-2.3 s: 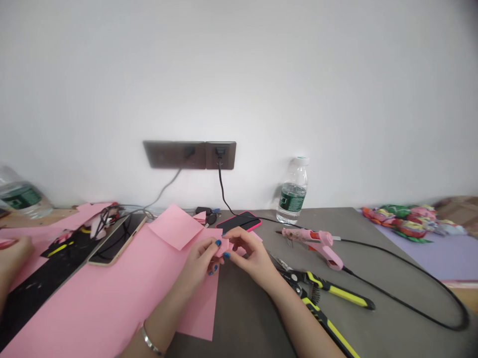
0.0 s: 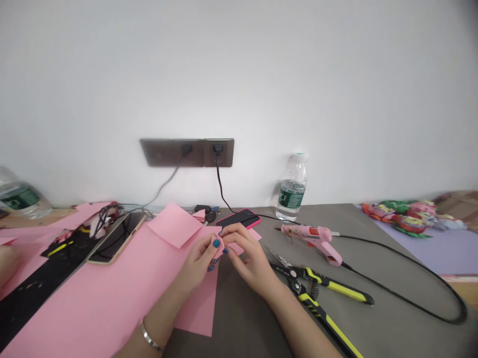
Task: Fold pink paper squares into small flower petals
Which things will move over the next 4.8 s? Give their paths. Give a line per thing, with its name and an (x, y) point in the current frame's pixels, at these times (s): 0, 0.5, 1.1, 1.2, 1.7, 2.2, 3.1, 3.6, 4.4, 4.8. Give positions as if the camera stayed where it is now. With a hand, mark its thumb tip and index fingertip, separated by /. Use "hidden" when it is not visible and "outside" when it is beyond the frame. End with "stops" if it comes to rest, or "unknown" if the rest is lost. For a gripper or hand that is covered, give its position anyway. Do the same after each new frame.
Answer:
small folded pink paper petal: (219, 246) (218, 252) (221, 253) (221, 250) (222, 247) (225, 245) (223, 235) stops
left hand: (219, 237)/(217, 256) (222, 243)/(217, 260) (223, 246)/(217, 264) (225, 247)/(220, 259) (223, 251)/(228, 249) (219, 245)/(223, 244) (217, 242)/(219, 233) (215, 241)/(222, 237) (211, 239)/(219, 238) (219, 243)/(222, 238)
right hand: (228, 246)/(221, 249) (222, 250)/(224, 253) (224, 253)/(226, 256) (225, 248)/(225, 253) (227, 245)/(231, 248) (227, 244)/(225, 247) (228, 240)/(226, 246) (225, 244)/(223, 247) (222, 243)/(223, 250) (227, 239)/(227, 247)

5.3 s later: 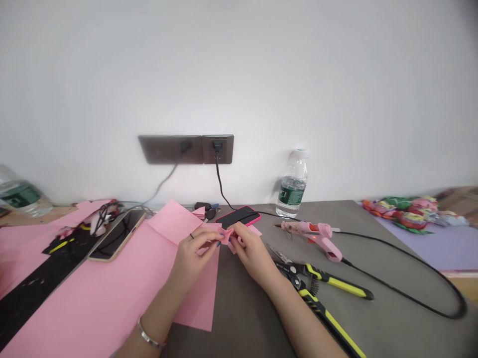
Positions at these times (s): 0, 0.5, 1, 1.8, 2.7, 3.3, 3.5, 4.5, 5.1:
left hand: (216, 240)/(223, 240) (215, 242)/(224, 247) (216, 241)/(219, 233) (213, 238)/(219, 240) (216, 235)/(211, 228) (220, 240)/(218, 231) (218, 238)/(217, 230) (218, 238)/(220, 235) (223, 241)/(223, 239)
right hand: (231, 236)/(227, 242) (228, 240)/(227, 248) (227, 234)/(229, 228) (222, 242)/(223, 235) (227, 235)/(227, 231) (226, 238)/(229, 244) (228, 240)/(227, 247) (229, 237)/(226, 243) (230, 239)/(231, 244)

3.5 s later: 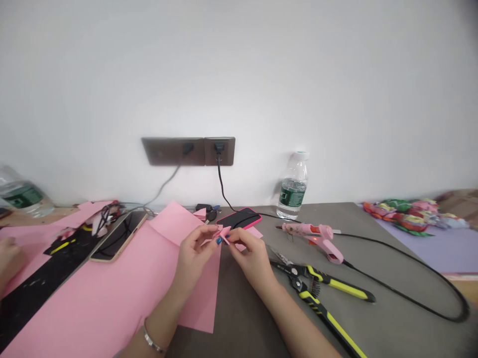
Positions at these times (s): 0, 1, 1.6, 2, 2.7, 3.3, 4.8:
small folded pink paper petal: (223, 235) (224, 241) (224, 239) (219, 241) (218, 241) (222, 241) (222, 244)
left hand: (220, 239)/(219, 232) (219, 239)/(222, 237) (224, 242)/(224, 240) (220, 234)/(217, 241) (218, 235)/(214, 239) (218, 242)/(224, 242) (221, 244)/(216, 246)

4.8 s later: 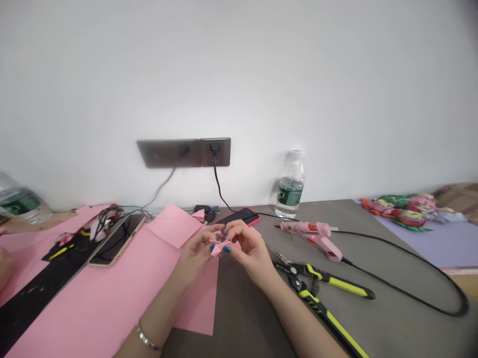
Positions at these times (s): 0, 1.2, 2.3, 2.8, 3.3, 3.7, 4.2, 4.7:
small folded pink paper petal: (220, 246) (221, 243) (221, 246) (222, 243) (223, 240) (224, 240) (220, 236) (219, 236)
left hand: (219, 245)/(214, 247) (215, 239)/(215, 244) (219, 241)/(218, 245) (219, 242)/(222, 243) (214, 243)/(222, 241) (216, 246)/(226, 239) (213, 241)/(220, 235) (210, 240)/(217, 237)
right hand: (224, 245)/(226, 243) (225, 242)/(227, 239) (223, 244)/(226, 248) (225, 247)/(223, 253) (225, 244)/(224, 252) (226, 242)/(229, 245) (223, 242)/(227, 241) (221, 242)/(225, 245)

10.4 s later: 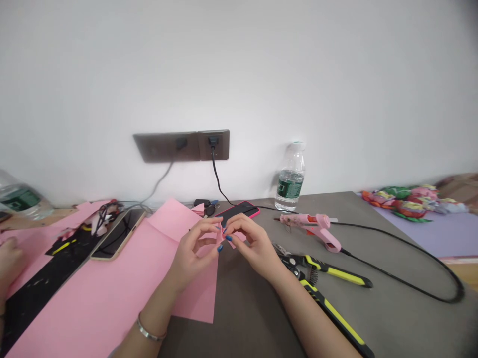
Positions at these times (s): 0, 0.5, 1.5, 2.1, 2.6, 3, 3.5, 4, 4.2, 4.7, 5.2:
left hand: (219, 242)/(220, 235) (217, 238)/(219, 235) (216, 237)/(215, 236) (214, 236)/(213, 233) (211, 225)/(213, 225) (218, 233)/(216, 231) (215, 232)/(217, 230) (219, 235)/(218, 237) (218, 230)/(215, 234) (213, 227)/(215, 226) (214, 230)/(214, 228)
right hand: (228, 234)/(226, 237) (229, 232)/(226, 235) (225, 233)/(226, 231) (228, 232)/(228, 227) (233, 224)/(232, 223) (230, 227)/(230, 224) (231, 227)/(233, 227) (230, 226)/(233, 227) (229, 230)/(230, 224) (234, 225)/(234, 227) (234, 228)/(233, 231)

